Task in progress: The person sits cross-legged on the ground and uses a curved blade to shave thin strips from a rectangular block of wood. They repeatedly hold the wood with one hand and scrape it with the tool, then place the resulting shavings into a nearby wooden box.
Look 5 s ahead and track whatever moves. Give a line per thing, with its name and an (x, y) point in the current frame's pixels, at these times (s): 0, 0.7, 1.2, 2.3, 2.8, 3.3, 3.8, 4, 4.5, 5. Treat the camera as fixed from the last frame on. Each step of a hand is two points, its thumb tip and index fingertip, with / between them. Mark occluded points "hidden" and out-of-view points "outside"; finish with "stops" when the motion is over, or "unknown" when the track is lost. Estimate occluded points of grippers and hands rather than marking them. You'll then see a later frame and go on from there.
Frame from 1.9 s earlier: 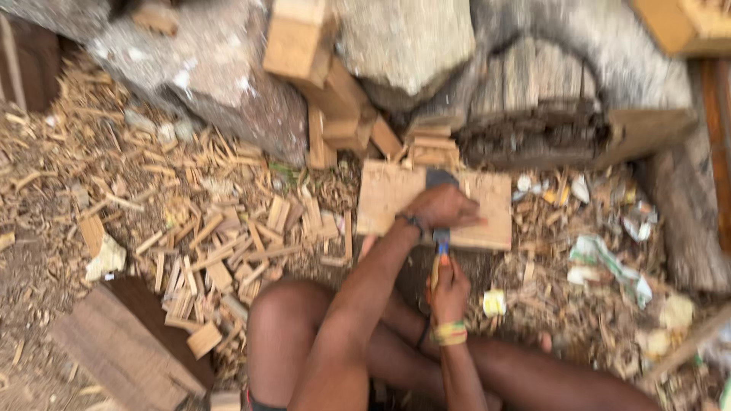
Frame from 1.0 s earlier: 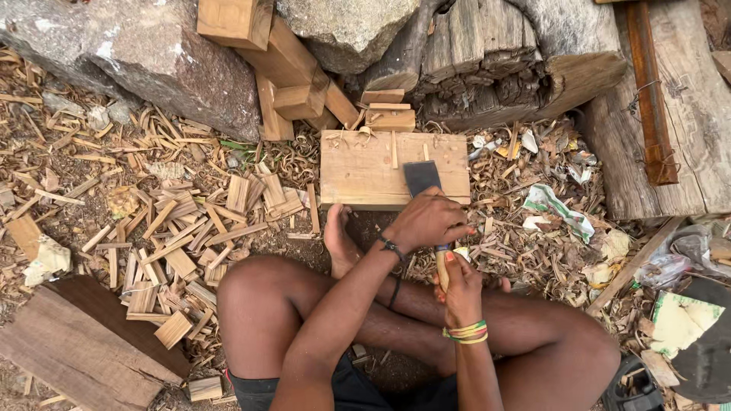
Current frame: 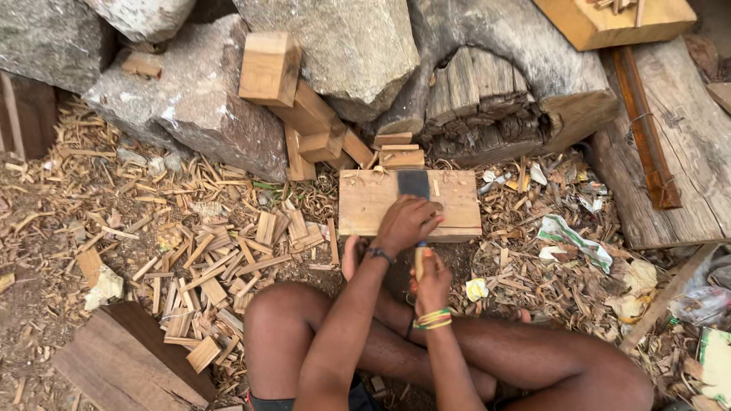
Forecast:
wide-bladed chisel with wooden handle: (418, 226) (472, 272) (411, 271) (411, 243) (416, 231) (407, 236) stops
thin wooden strip: (380, 195) (368, 229) (324, 211) outside outside hidden hidden hidden hidden hidden
left hand: (443, 218)/(438, 210) (372, 221)/(359, 218) (325, 207)/(324, 193) outside (527, 49)/(525, 24) (178, 281)/(164, 280) (180, 273)/(177, 264) (187, 290)/(176, 278) (190, 301)/(192, 287) (217, 273)/(204, 262)
right hand: (428, 251)/(418, 254) (473, 298)/(464, 299) (417, 301)/(417, 297) (415, 273)/(411, 276) (420, 259)/(414, 267) (404, 268)/(408, 276) (399, 258)/(401, 264) stops

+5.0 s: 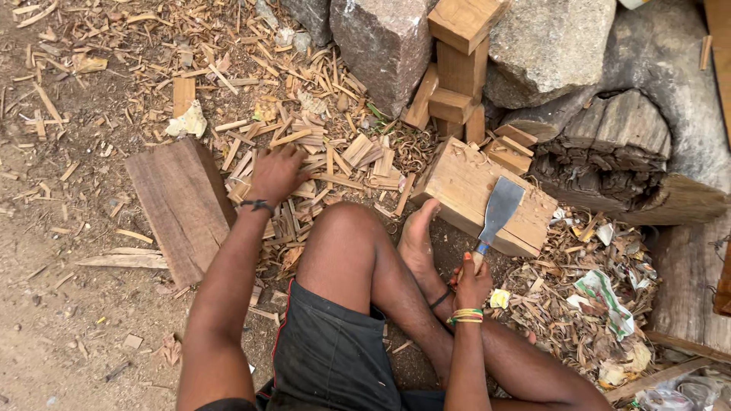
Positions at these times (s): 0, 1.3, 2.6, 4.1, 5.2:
wide-bladed chisel with wooden handle: (488, 232) (499, 251) (501, 259) (492, 258) (503, 223)
left hand: (310, 175)/(303, 158) (496, 200)/(485, 187) (510, 187)/(489, 182) (534, 269)/(517, 264) (557, 220)/(550, 213)
right hand: (467, 254)/(465, 261) (493, 280)/(488, 280) (490, 289)/(488, 286) (483, 292)/(471, 290) (501, 249)/(484, 258)

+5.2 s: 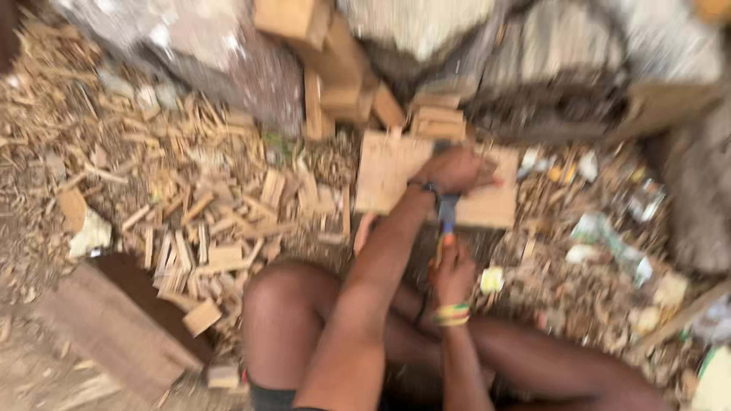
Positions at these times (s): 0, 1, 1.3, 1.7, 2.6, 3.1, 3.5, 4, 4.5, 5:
wide-bladed chisel with wooden handle: (447, 203) (465, 260) (466, 261) (464, 259) (462, 255) (453, 252) (445, 240) (450, 215) (476, 223) (467, 262)
left hand: (503, 182)/(497, 171) (511, 272)/(480, 264) (510, 269)/(480, 262) (508, 271)/(479, 263) (502, 261)/(476, 254) (493, 258)/(465, 250) (487, 250)/(462, 239) (491, 219)/(465, 210) (469, 224)/(471, 203) (440, 203)/(438, 176)
right hand: (450, 237)/(439, 249) (481, 296)/(467, 296) (482, 296)/(467, 297) (479, 297)/(464, 296) (473, 293)/(462, 289) (456, 292)/(448, 296) (446, 276)/(435, 283) (452, 249)/(442, 254) (483, 252)/(467, 254) (470, 302)/(462, 298)

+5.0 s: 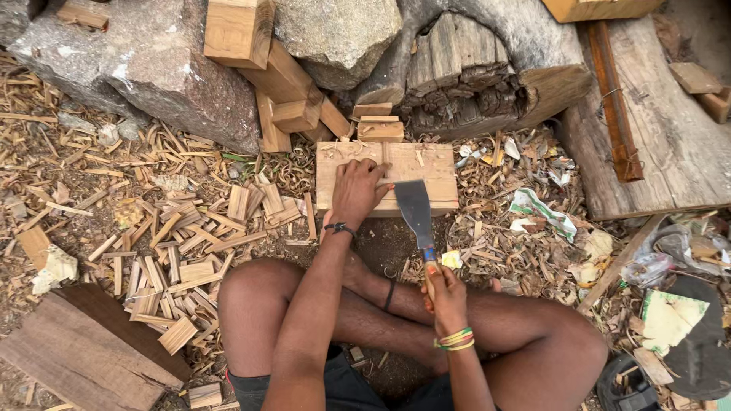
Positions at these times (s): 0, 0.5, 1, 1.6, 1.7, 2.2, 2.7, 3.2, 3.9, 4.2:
wide-bladed chisel with wooden handle: (424, 237) (421, 239) (418, 239) (415, 237) (415, 236) (406, 230) (410, 209) (430, 205) (428, 232) (427, 229)
left hand: (391, 188)/(385, 166) (390, 186)/(391, 159) (451, 236)/(456, 204) (453, 235)/(426, 233) (453, 236)/(422, 235) (444, 229)/(424, 230) (447, 195)/(430, 195) (469, 223)/(452, 220) (463, 236)/(443, 235) (462, 233)/(439, 233)
right hand: (432, 271)/(425, 270) (427, 269)/(422, 271) (432, 271)/(423, 273) (434, 267)/(422, 274) (432, 266)/(420, 273) (417, 261)/(405, 271) (417, 242)/(407, 247) (446, 238)/(431, 244) (447, 259)/(436, 269) (447, 256)/(435, 265)

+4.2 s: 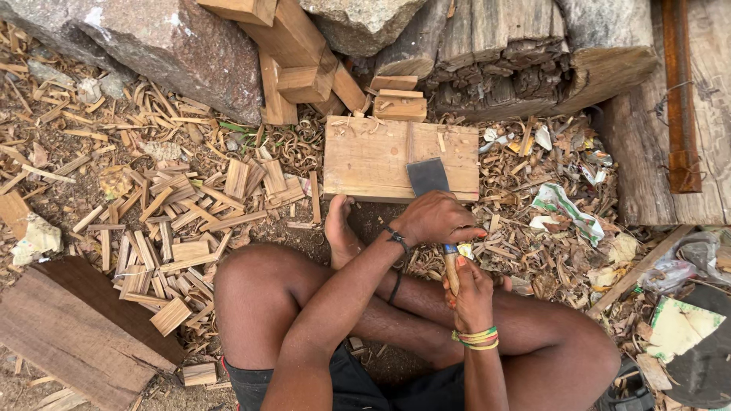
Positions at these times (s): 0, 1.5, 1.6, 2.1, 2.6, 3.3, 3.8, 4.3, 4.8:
wide-bladed chisel with wooden handle: (443, 226) (426, 188) (427, 185) (460, 199) (454, 225) (448, 224) (442, 226) (431, 225) (424, 222)
left hand: (483, 236)/(457, 232) (468, 190)/(442, 182) (467, 191)/(441, 181) (435, 191)/(436, 167) (420, 174)/(417, 152) (408, 170)/(406, 131) (465, 229)/(475, 182) (476, 228)/(457, 218) (468, 218)/(443, 215)
right hand: (463, 257)/(447, 264) (434, 220)/(420, 229) (434, 217)/(422, 226) (467, 231)/(449, 233) (459, 258)/(448, 262) (456, 258)/(445, 259) (457, 262)/(442, 263) (448, 263)/(434, 267) (436, 263)/(423, 268)

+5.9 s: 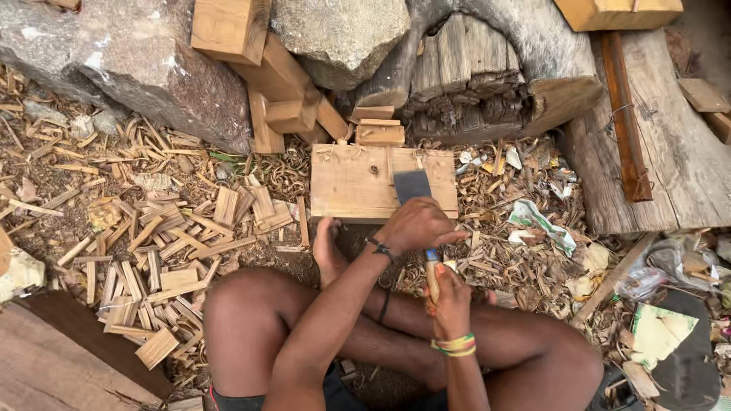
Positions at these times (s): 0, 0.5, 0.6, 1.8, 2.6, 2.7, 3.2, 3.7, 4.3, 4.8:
wide-bladed chisel with wooden handle: (425, 234) (425, 241) (425, 240) (417, 238) (406, 204) (406, 200) (442, 208) (429, 240) (430, 240) (422, 237)
left hand: (466, 239)/(436, 239) (464, 241)/(437, 242) (464, 241)/(439, 242) (454, 235)/(426, 237) (444, 204)/(418, 202) (443, 197)/(418, 194) (415, 204)/(410, 188) (397, 193)/(393, 173) (386, 186)/(377, 151) (441, 241)/(444, 204)
right hand: (442, 267)/(428, 274) (444, 274)/(432, 281) (444, 273)/(431, 280) (427, 271)/(418, 282) (412, 237)/(402, 246) (411, 231)/(400, 239) (449, 238)/(431, 237) (438, 274)/(430, 280) (441, 273)/(432, 276) (433, 271)/(422, 277)

